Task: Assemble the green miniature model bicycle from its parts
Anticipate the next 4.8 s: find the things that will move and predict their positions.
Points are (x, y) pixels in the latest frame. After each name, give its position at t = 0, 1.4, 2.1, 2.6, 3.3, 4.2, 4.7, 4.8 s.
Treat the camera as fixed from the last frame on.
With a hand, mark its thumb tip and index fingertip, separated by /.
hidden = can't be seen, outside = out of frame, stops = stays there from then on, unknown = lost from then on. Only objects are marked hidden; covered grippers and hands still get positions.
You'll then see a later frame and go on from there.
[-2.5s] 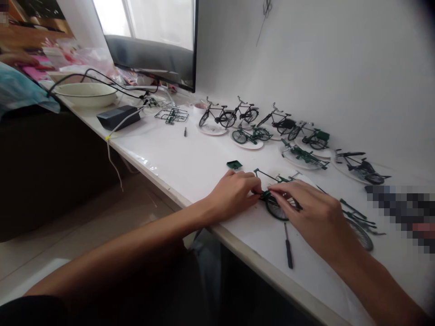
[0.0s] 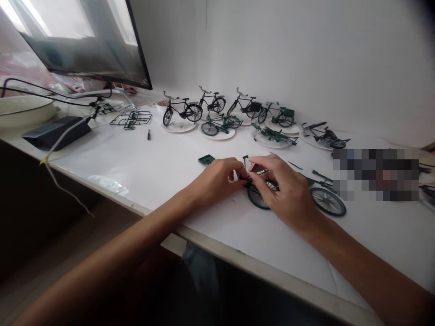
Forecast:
small black screwdriver: (259, 173) (245, 170) (240, 173) (244, 173) (245, 169) (254, 178) stops
right hand: (256, 174)/(247, 159) (242, 173)/(231, 170) (241, 173)/(227, 169) (240, 172)/(230, 173) (241, 169)/(235, 167) (242, 173)/(230, 166) (240, 172)/(237, 174) (238, 172)/(236, 174)

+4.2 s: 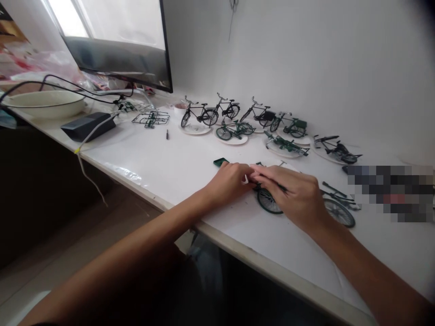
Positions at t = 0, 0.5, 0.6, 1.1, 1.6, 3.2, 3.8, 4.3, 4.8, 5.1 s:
green model bicycle frame with rear wheel: (268, 195) (267, 194) (267, 194) (268, 193) (267, 194) (272, 191) (273, 190) (307, 170) (324, 165) (319, 166)
small black screwdriver: (273, 183) (274, 180) (273, 180) (278, 180) (270, 183) hidden hidden hidden (350, 178) (353, 178)
left hand: (254, 181)/(254, 183) (254, 182)/(253, 184) (254, 181)/(252, 184) (254, 183)/(254, 183) (254, 183)/(250, 185) (249, 184)/(253, 185) (254, 184)/(256, 184) (309, 150)/(300, 155) (320, 169)/(319, 160) (308, 171)/(321, 158)
right hand: (260, 177)/(250, 170) (258, 176)/(256, 178) (257, 177)/(255, 178) (268, 178)/(259, 169) (257, 177)/(253, 179) unknown

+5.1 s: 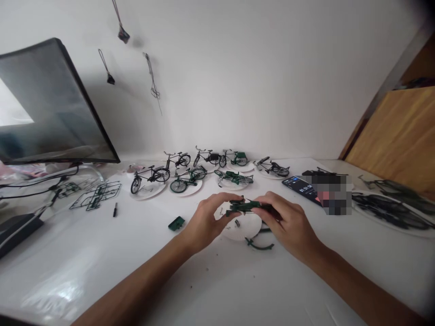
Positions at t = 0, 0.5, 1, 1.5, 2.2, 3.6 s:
green model bicycle frame with rear wheel: (245, 206) (243, 206) (246, 220) (252, 218) (254, 231) (252, 230)
left hand: (239, 214)/(242, 200) (236, 212)/(240, 198) (238, 213)/(246, 209) (242, 212)/(244, 209) (249, 226)/(248, 225) (247, 226)/(246, 223)
right hand: (254, 208)/(254, 205) (260, 208)/(254, 206) (254, 199)/(258, 216) (291, 185)/(269, 189) (259, 212)/(259, 225) (258, 214)/(266, 227)

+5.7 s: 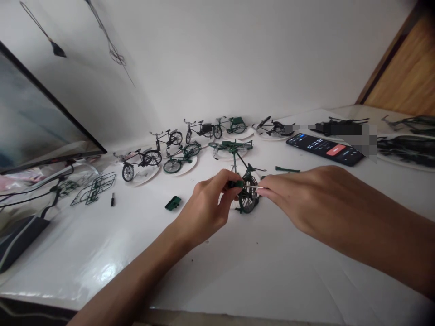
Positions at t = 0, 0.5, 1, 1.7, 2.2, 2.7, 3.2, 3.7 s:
green model bicycle frame with rear wheel: (245, 186) (234, 173) (234, 167) (237, 170) (238, 177) (242, 177) (235, 167) (244, 174)
small black screwdriver: (260, 187) (245, 184) (243, 186) (246, 186) (245, 189) (244, 192) (248, 178) hidden
left hand: (237, 190)/(241, 185) (224, 182)/(232, 177) (219, 183)/(235, 181) (225, 186)/(237, 183) (226, 190)/(240, 188) (224, 190)/(240, 190) (228, 181)/(226, 163) (246, 197)/(241, 175)
right hand: (263, 195)/(283, 208) (249, 191)/(254, 200) (242, 188)/(251, 207) (243, 184)/(250, 204) (250, 199)/(259, 211) (239, 194)/(246, 221) (248, 178)/(269, 200) (245, 177)/(242, 177)

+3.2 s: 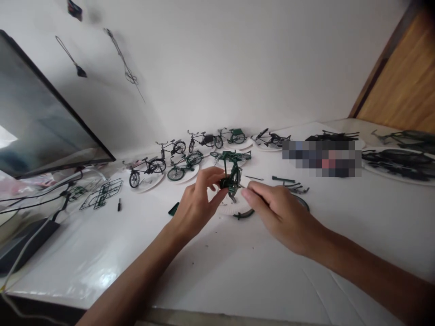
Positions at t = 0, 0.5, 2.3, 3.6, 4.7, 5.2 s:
green model bicycle frame with rear wheel: (232, 177) (240, 184) (243, 185) (244, 197) (245, 191) (247, 186)
left hand: (226, 189)/(224, 174) (241, 204)/(236, 185) (224, 183)/(217, 179) (230, 193)/(220, 176) (228, 187)/(217, 171) (230, 189)/(224, 180)
right hand: (242, 187)/(261, 207) (241, 186)/(239, 186) (251, 176)/(251, 180) (247, 182)/(268, 201) (245, 182)/(261, 200) (249, 185)/(263, 202)

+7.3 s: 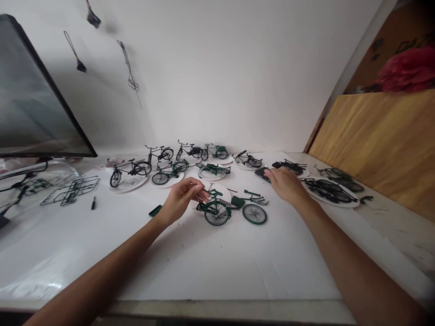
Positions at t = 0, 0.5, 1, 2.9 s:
right hand: (265, 172)/(266, 180) (281, 165)/(278, 172) (287, 175)/(292, 179) (257, 185)/(263, 193)

